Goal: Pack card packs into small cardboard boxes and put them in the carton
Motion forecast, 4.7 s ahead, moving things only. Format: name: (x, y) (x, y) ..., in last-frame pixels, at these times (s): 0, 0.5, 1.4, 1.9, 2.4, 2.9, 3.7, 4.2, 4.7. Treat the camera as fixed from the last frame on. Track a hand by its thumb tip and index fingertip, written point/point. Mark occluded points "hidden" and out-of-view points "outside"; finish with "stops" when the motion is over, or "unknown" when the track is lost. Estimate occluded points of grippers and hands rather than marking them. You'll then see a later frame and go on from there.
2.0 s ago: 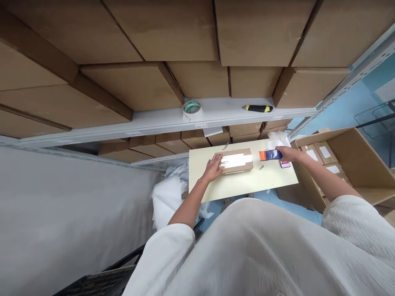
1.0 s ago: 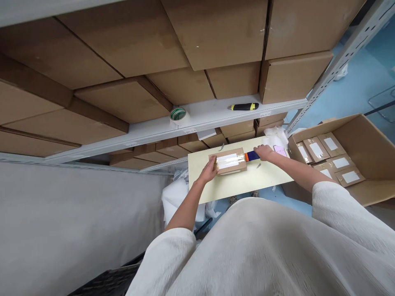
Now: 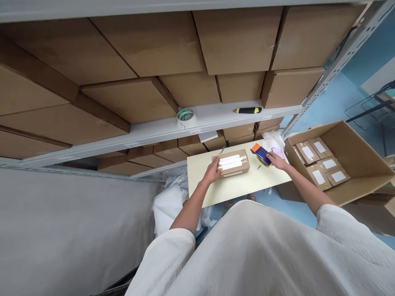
orange and blue tape dispenser: (261, 154) (223, 125) (213, 110) stops
left hand: (221, 170)/(219, 157) (222, 171)/(220, 156) (223, 171)/(224, 160) (227, 173)/(225, 162) (247, 160)/(247, 153) (266, 155)/(264, 149) (260, 157)/(258, 152) (263, 153)/(263, 150) (272, 140)/(270, 139)
right hand: (265, 154)/(266, 158) (231, 130)/(227, 124) (229, 160)/(227, 152) (233, 170)/(237, 156) (262, 154)/(265, 150) (269, 149)/(266, 146) (262, 146)/(263, 145) (267, 141)/(266, 141) (274, 135)/(275, 136)

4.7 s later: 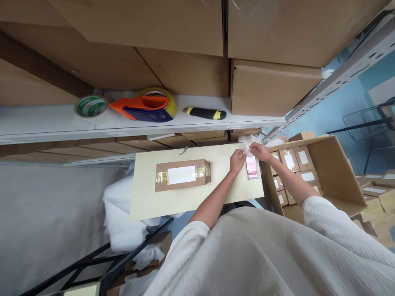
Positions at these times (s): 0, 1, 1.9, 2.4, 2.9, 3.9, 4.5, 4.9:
white adhesive label: (245, 149) (238, 149) (230, 154) (232, 152) (229, 158) (182, 175) stops
label backing paper: hidden (254, 147) (275, 144) (276, 144) hidden hidden hidden hidden
left hand: (246, 153)/(244, 151) (229, 153)/(230, 154) (227, 155)/(227, 155) (230, 155)/(230, 156) (224, 158)/(222, 155) (167, 176)/(159, 170) (168, 181)/(162, 170) (169, 181)/(165, 171)
right hand: (248, 150)/(250, 150) (262, 147)/(259, 146) (257, 152)/(259, 148) (259, 152)/(258, 151) (238, 163)/(237, 157) (186, 177)/(191, 173) (194, 176)/(197, 164) (195, 178)/(195, 169)

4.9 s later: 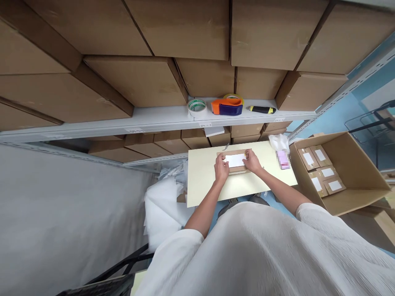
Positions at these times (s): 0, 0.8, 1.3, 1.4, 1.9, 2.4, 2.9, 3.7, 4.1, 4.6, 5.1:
small taped cardboard box: (236, 161) (236, 161) (236, 161) (236, 161) (252, 160) (308, 169) (344, 175) (312, 164) (299, 161) (296, 161) (301, 156)
white adhesive label: (235, 160) (236, 160) (235, 160) (236, 161) (251, 159) (306, 167) (343, 174) (311, 163) (298, 161) (296, 161) (302, 157)
left hand: (227, 162)/(225, 154) (229, 166)/(234, 159) (228, 166)/(224, 158) (228, 167)/(222, 158) (242, 165)/(238, 155) (295, 170)/(293, 157) (329, 173)/(332, 160) (302, 157)/(306, 154) (295, 156)/(295, 154) (296, 155)/(298, 155) (300, 155)/(302, 155)
right hand: (245, 160)/(244, 154) (240, 164)/(239, 158) (241, 171)/(245, 155) (243, 171)/(247, 155) (256, 172)/(263, 156) (308, 181)/(319, 169) (339, 187)/(356, 180) (314, 174)/(324, 171) (300, 169)/(305, 169) (297, 169)/(300, 168) unknown

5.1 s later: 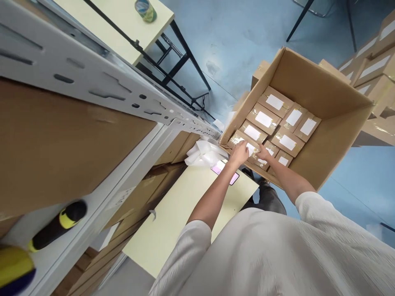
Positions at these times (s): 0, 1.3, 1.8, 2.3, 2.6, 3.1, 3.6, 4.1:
small taped cardboard box: (248, 149) (279, 195) hidden hidden hidden hidden hidden hidden
white adhesive label: (250, 149) (279, 196) hidden hidden hidden hidden hidden hidden
left hand: (246, 148)/(250, 142) (216, 233)/(216, 220) outside/(176, 291) outside outside outside outside outside

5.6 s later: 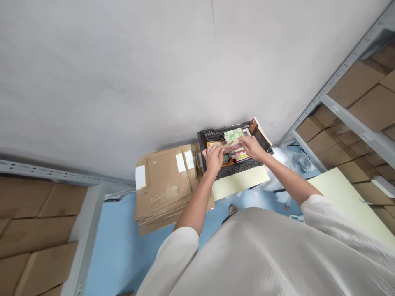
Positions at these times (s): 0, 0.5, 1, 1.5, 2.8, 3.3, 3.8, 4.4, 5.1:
pink card pack: (231, 146) (284, 164) (332, 194) (343, 195) (333, 195) (333, 195) (334, 186) (326, 184) (340, 193)
left hand: (223, 149)/(225, 148) (281, 167)/(281, 166) (334, 194)/(332, 196) (338, 192)/(339, 195) (322, 198)/(325, 195) (323, 197)/(326, 195) (335, 184)/(332, 186) (319, 189)/(320, 185) (337, 192)/(336, 192)
right hand: (240, 143)/(235, 142) (302, 165)/(297, 161) (352, 196)/(350, 195) (354, 200)/(354, 197) (335, 203)/(336, 203) unknown

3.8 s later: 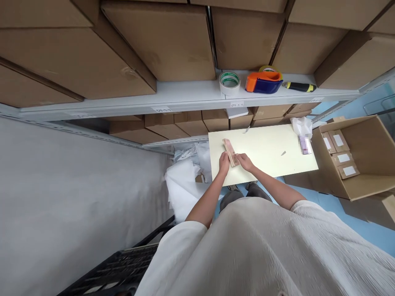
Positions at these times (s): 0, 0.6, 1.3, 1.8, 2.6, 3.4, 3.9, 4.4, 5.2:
pink card pack: (230, 153) (226, 155) (239, 152) (226, 156) (219, 144) stops
left hand: (228, 152)/(230, 150) (229, 167)/(226, 159) (236, 156)/(237, 152) (223, 163)/(222, 157) (223, 171)/(222, 162) (221, 170)/(220, 160) (231, 174)/(230, 165) (247, 168)/(247, 161) (270, 159)/(269, 154)
right hand: (236, 154)/(235, 160) (236, 163)/(235, 159) unknown

